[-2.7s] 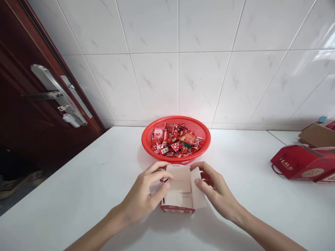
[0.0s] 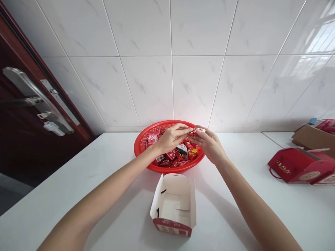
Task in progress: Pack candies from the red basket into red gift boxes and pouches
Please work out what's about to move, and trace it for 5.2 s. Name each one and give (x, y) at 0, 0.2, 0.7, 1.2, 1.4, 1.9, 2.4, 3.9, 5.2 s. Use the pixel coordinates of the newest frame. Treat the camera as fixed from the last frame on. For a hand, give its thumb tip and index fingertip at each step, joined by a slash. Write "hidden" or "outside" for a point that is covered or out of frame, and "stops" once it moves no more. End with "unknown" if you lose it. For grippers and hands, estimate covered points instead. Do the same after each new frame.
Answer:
bunch of red and white wrapped candies: (197, 130) (195, 135) (194, 136) (193, 136) (193, 136) (193, 137) (192, 137) (185, 140) (185, 140)
pink and white candy packet: (152, 139) (152, 139) (152, 139) (152, 139) (152, 139) (152, 139) (152, 139) (152, 139) (159, 134)
left hand: (186, 134)/(194, 131) (176, 140)/(180, 142) (165, 168)/(163, 164) (170, 155)/(166, 158) (175, 148)/(169, 150) (171, 139)/(169, 136) (162, 138)/(167, 135) (145, 154)/(156, 156) (164, 135)/(159, 136)
right hand: (196, 129)/(196, 128) (197, 135)/(199, 131) (192, 135)/(191, 134) (190, 136)/(189, 135) (190, 136)/(189, 135) (190, 136)/(190, 134) (187, 137)/(188, 134) (185, 141)/(185, 139) (184, 142)/(184, 139)

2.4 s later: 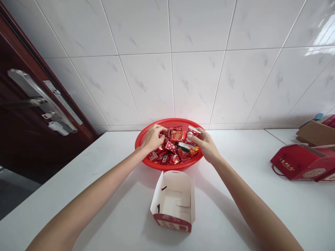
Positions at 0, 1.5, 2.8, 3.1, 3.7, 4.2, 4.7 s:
bunch of red and white wrapped candies: (192, 135) (185, 137) (185, 137) (185, 138) (184, 138) (184, 138) (187, 135)
pink and white candy packet: (153, 137) (153, 137) (160, 132) hidden hidden hidden hidden
left hand: (163, 136)/(168, 133) (146, 152)/(157, 154) (164, 133)/(159, 135) (165, 129)/(164, 125) (167, 140)/(167, 140) (170, 141)/(170, 141) (180, 133)/(179, 130)

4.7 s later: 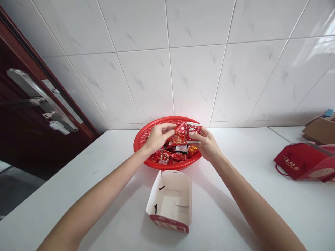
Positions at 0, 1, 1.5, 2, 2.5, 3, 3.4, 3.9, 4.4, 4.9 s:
left hand: (179, 131)/(178, 128) (166, 160)/(162, 158) (150, 137)/(159, 130) (165, 157)/(166, 157) (152, 144)/(156, 148) (163, 154)/(162, 147) (158, 142)/(157, 145) (159, 137)/(160, 138) (164, 147)/(161, 148) (166, 141)/(165, 145)

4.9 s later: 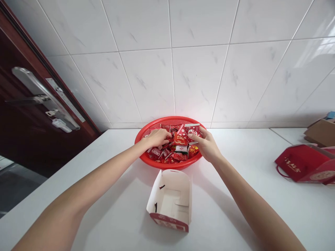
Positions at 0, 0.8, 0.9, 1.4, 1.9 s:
left hand: (166, 141)/(166, 144) (164, 147)/(159, 150) (166, 151)/(159, 150) (162, 139)/(160, 143) (160, 134)/(158, 140)

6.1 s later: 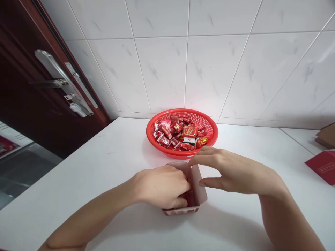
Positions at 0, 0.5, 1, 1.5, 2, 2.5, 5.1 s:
red and white gift box with double happiness print: (186, 191) (181, 192) (181, 194) (184, 184) (188, 184) hidden (300, 154)
right hand: (200, 182)/(193, 180) (197, 184)/(193, 186) (197, 187)/(192, 191) (198, 169)/(194, 165) (188, 194)/(188, 176) unknown

